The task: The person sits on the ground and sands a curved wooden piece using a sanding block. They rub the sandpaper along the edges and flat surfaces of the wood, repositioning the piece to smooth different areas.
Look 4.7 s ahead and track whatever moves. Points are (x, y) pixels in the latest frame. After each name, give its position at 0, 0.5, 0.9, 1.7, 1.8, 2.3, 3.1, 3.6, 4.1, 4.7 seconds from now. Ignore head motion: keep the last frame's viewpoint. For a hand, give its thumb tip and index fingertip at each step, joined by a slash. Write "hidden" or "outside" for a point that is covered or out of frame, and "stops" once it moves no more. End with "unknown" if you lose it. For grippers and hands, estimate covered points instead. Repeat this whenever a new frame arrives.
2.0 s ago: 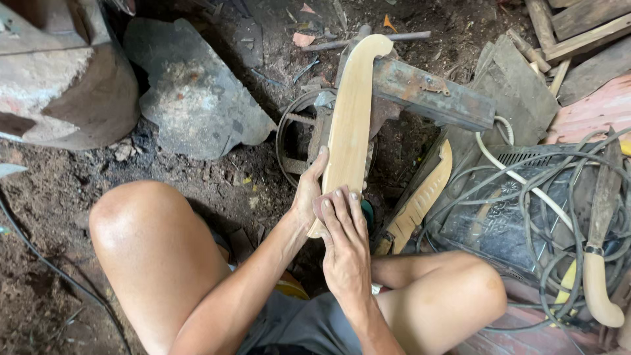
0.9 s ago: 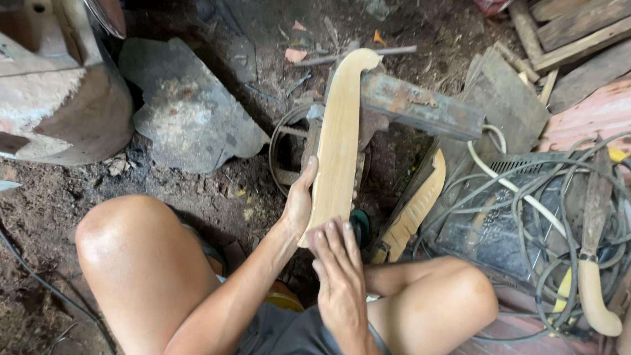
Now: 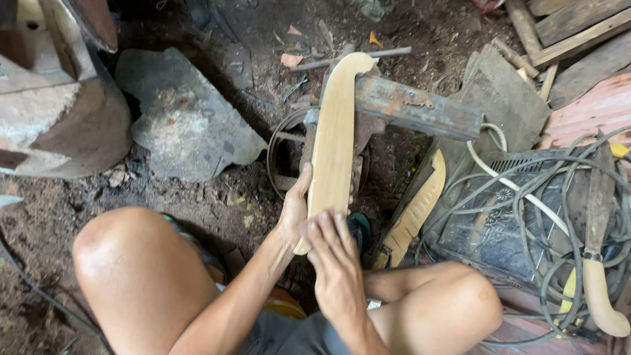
curved light wooden knife sheath: (333, 150) (336, 167) (328, 170) (333, 164) (328, 168) (338, 171) (327, 174) (337, 176) (331, 176) (336, 171)
red sandpaper sanding block: (321, 227) (333, 225) (352, 116) (344, 154) (344, 132) (338, 211) (344, 134) (345, 191) (352, 109) (354, 79)
left hand: (306, 164)/(344, 179) (306, 174)/(335, 190) (303, 179)/(335, 199) (305, 177)/(332, 193) (303, 178)/(335, 194) (308, 180)/(331, 194) (302, 183)/(336, 200) (308, 183)/(333, 197) (307, 183)/(338, 199) (307, 179)/(340, 200)
right hand: (313, 245)/(312, 216) (326, 253)/(328, 226) (344, 131)/(343, 108) (340, 173)/(330, 150) (341, 150)/(339, 126) (336, 226)/(329, 200) (337, 151)/(335, 130) (342, 208)/(338, 184) (339, 122)/(338, 97) (346, 91)/(342, 70)

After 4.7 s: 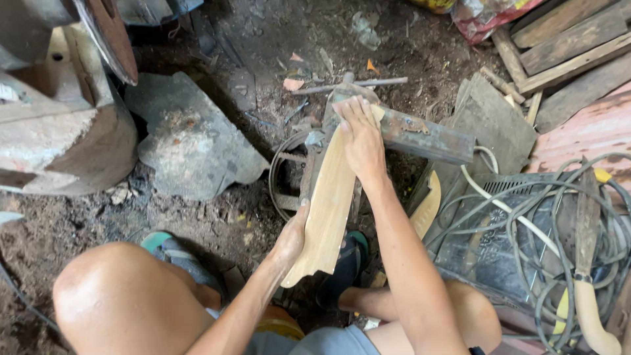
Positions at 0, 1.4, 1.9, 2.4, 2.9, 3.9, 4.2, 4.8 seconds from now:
curved light wooden knife sheath: (332, 194) (326, 198) (333, 197) (321, 182) (283, 204) (271, 207) (270, 215) (265, 208)
red sandpaper sanding block: (349, 108) (333, 121) (330, 239) (362, 262) (344, 253) (334, 251) (360, 236) (333, 240)
left hand: (304, 202)/(336, 221) (300, 205)/(332, 224) (304, 205)/(327, 217) (315, 194)/(329, 197) (283, 199)/(308, 201) (278, 212)/(301, 209) (274, 211)/(301, 208) (269, 206)/(297, 199)
right hand: (342, 120)/(337, 100) (327, 134)/(323, 115) (328, 256)/(322, 232) (358, 288)/(363, 260) (374, 269)/(370, 243) (316, 252)/(325, 235) (343, 226)/(345, 216) (324, 238)/(329, 223)

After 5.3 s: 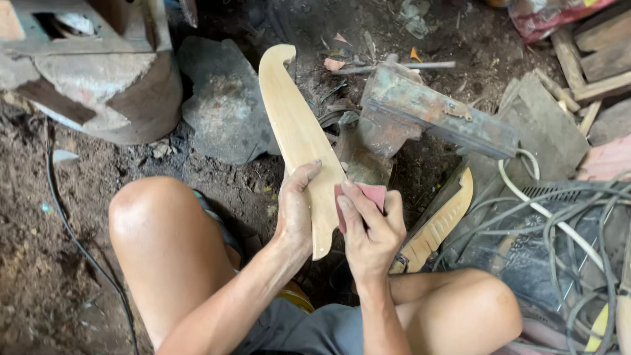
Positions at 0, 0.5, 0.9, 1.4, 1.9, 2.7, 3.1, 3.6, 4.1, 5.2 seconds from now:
curved light wooden knife sheath: (305, 148) (292, 151) (307, 130) (316, 124) (358, 145) (374, 169) (369, 166) (348, 181) (341, 177) (340, 182)
red sandpaper sanding block: (360, 206) (343, 242) (335, 231) (332, 252) (385, 212) (382, 211) (380, 211) (374, 191) (393, 118) (402, 110)
left hand: (314, 166)/(330, 164) (302, 163)/(316, 162) (285, 149)/(323, 152) (288, 152)/(334, 161) (336, 171)/(355, 168) (340, 200)/(334, 192) (330, 209)/(330, 206) (311, 203)/(312, 212) (301, 200)/(304, 207) (298, 201)/(300, 208)
right hand: (339, 210)/(346, 193) (329, 232)/(326, 216) (321, 243)/(322, 227) (316, 241)/(323, 223) (402, 215)/(381, 195) (350, 222)/(350, 201) (376, 217)/(373, 208) (344, 205)/(378, 176) (383, 136)/(391, 115) (397, 122)/(395, 103)

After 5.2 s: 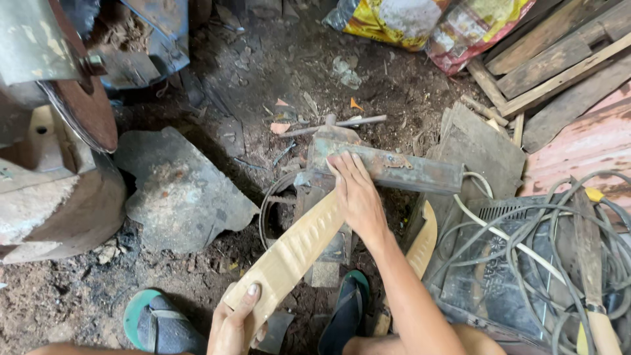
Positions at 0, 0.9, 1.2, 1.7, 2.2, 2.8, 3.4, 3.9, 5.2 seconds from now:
red sandpaper sanding block: (341, 166) (304, 239) (308, 221) (304, 245) (332, 199) (293, 242) (339, 195) (303, 234) (320, 212)
left hand: (254, 279)/(260, 282) (231, 272)/(269, 271) (233, 270)/(266, 275) (237, 275)/(266, 264) (262, 286)/(267, 274) (258, 278)/(262, 273) (259, 280)/(260, 274) (263, 279)/(264, 278) (267, 283)/(266, 277)
right hand: (339, 178)/(334, 159) (299, 261)/(295, 230) (303, 249)/(299, 223) (298, 254)/(291, 232) (316, 222)/(316, 202) (291, 249)/(284, 225) (328, 220)/(323, 200) (304, 246)/(296, 223) (317, 232)/(310, 207)

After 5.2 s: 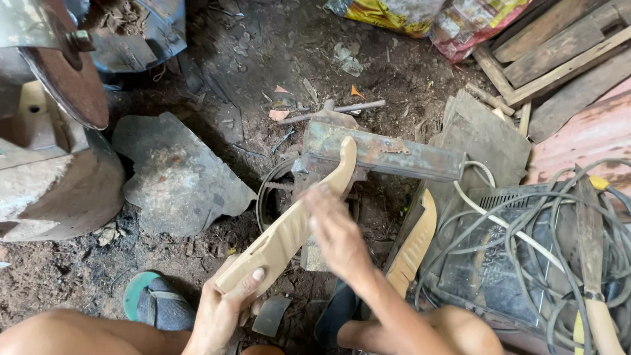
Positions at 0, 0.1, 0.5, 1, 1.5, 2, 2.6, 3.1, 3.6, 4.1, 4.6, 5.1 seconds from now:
curved light wooden knife sheath: (293, 225) (294, 229) (298, 227) (293, 219) (281, 257) (272, 280) (269, 283) (267, 277) (265, 279) (261, 282) (260, 284) (263, 287)
red sandpaper sanding block: (315, 197) (295, 224) (301, 221) (321, 186) (341, 238) (329, 254) (318, 254) (339, 227) (326, 264) (323, 253) (325, 265) (327, 257)
left hand: (262, 269)/(262, 264) (261, 275)/(263, 266) (269, 281)/(257, 259) (261, 280)/(259, 266) (234, 292)/(243, 290) (233, 322)/(218, 299) (238, 316)/(255, 261) (252, 299)/(261, 254) (247, 300)/(257, 254) (249, 302)/(258, 258) (245, 311)/(257, 253) (250, 307)/(257, 258)
right hand: (312, 218)/(305, 193) (298, 234)/(290, 210) (298, 224)/(290, 204) (311, 218)/(301, 192) (332, 254)/(338, 233) (316, 267)/(323, 243) (303, 268)/(312, 246) (326, 246)/(330, 226) (310, 264)/(314, 240) (310, 275)/(309, 252) (308, 273)/(307, 253) (317, 267)/(316, 253)

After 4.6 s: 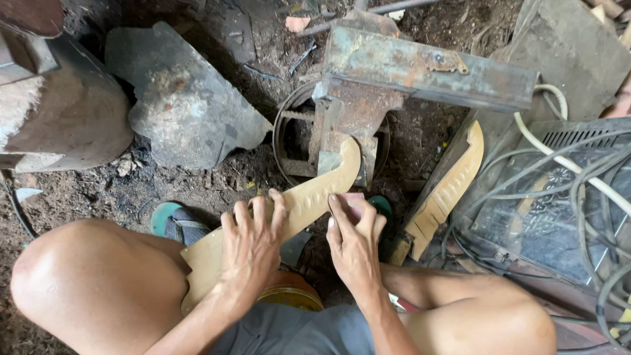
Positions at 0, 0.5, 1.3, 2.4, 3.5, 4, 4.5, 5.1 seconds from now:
red sandpaper sanding block: (349, 205) (352, 196) (342, 194) (331, 173) (322, 207) (311, 180) (309, 199) (322, 227)
left hand: (261, 244)/(273, 187) (266, 240)/(274, 192) (267, 238)/(272, 193) (267, 240)/(272, 194) (269, 238)/(270, 194) stops
right hand: (330, 212)/(330, 190) (340, 206)/(339, 190) (344, 197)/(348, 183) (337, 195)/(337, 182) (328, 210)/(329, 197) (316, 197)/(315, 183) (312, 206)/(311, 193) (322, 237)/(323, 226)

